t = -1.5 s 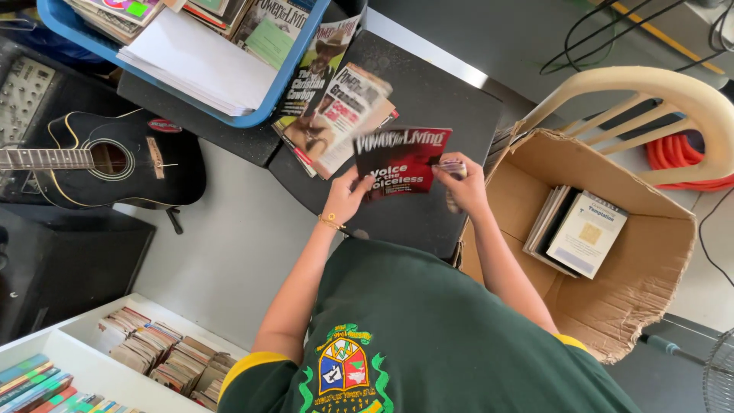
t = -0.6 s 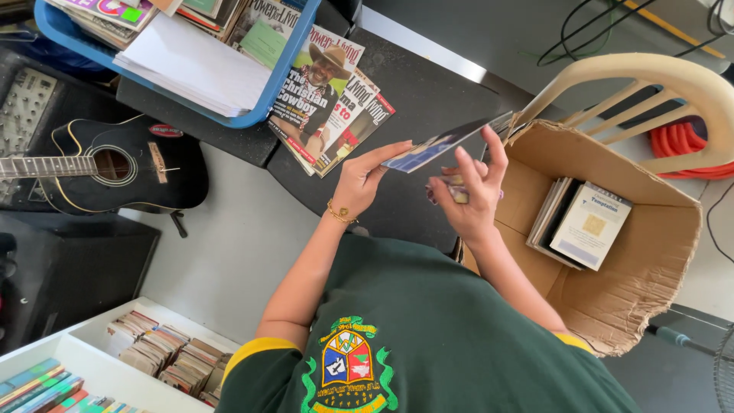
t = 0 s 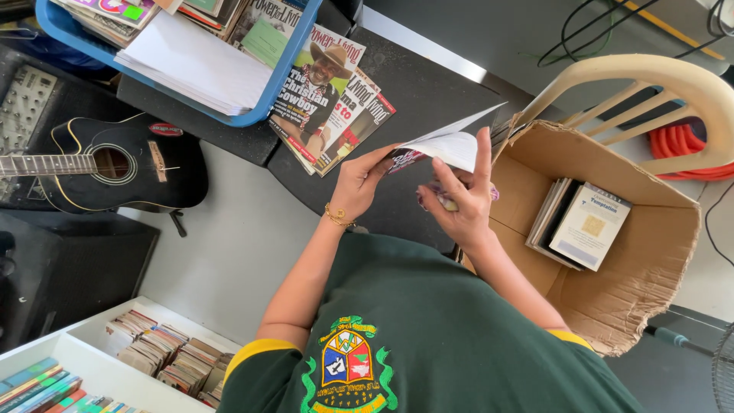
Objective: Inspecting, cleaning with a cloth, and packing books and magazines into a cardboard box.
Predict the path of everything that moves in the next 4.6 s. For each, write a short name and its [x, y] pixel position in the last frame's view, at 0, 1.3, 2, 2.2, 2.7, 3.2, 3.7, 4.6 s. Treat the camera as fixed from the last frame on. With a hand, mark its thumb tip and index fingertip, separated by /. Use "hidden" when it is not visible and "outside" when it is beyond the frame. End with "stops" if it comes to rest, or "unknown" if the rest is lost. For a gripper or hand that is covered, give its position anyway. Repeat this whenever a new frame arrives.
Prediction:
red Power for Living 'A Voice for the Voiceless' magazine: [442, 147] [379, 181] [388, 194] [385, 212] [395, 198] [400, 205] [395, 201] [404, 207]
small purple patterned cloth: [447, 197] [409, 195] [424, 167] [398, 206] [437, 220] [391, 220] [428, 220] [379, 216]
left hand: [388, 161]/[400, 147] [381, 210]/[371, 175] [380, 240]/[374, 216] [376, 217]/[378, 214] [387, 188]/[401, 171] [371, 207]/[373, 194] [375, 236]/[373, 208] [368, 211]/[364, 199]
right hand: [421, 182]/[435, 159] [382, 197]/[373, 183] [403, 160]/[407, 129] [391, 211]/[392, 187] [431, 225]/[435, 209] [388, 218]/[383, 194] [422, 217]/[422, 187] [372, 219]/[358, 192]

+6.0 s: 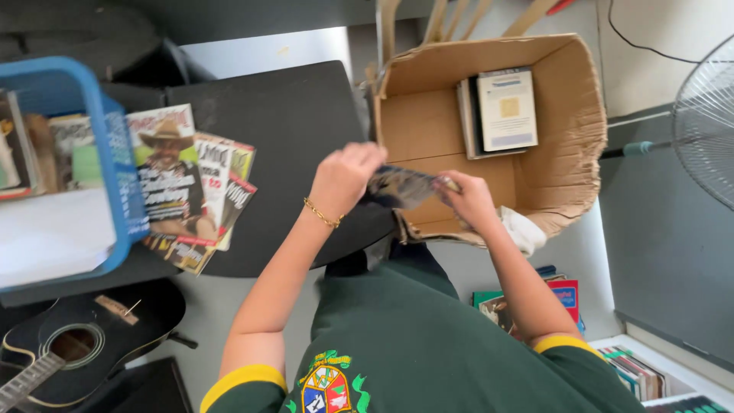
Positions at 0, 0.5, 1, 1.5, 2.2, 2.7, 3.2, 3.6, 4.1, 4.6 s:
red Power for Living 'A Voice for the Voiceless' magazine: [401, 186] [490, 119] [471, 115] [477, 108] [477, 116] [480, 105] stops
small purple patterned cloth: [447, 186] [513, 162] [498, 147] [510, 136] [496, 150] [466, 153] [239, 217] [249, 231] [275, 197] [278, 157]
'The Christian Cowboy' magazine: [170, 174] [170, 174] [170, 174] [170, 174] [170, 174] [170, 174] [170, 174] [133, 177] [241, 188] [312, 198]
left hand: [369, 160]/[384, 155] [464, 160]/[458, 143] [458, 165]/[453, 155] [459, 156]/[458, 136] [455, 156]/[457, 130] [442, 152]/[448, 128] [164, 255]/[133, 239] [171, 198]/[159, 191] [282, 234]/[283, 224] [341, 254]/[334, 232]
right hand: [436, 191]/[437, 178] [509, 143]/[512, 142] [496, 128]/[502, 129] [497, 123]/[502, 109] [486, 138]/[496, 119] [458, 138]/[472, 131] [222, 216]/[221, 197] [232, 234]/[234, 217] [276, 197]/[254, 177] [288, 161]/[262, 159]

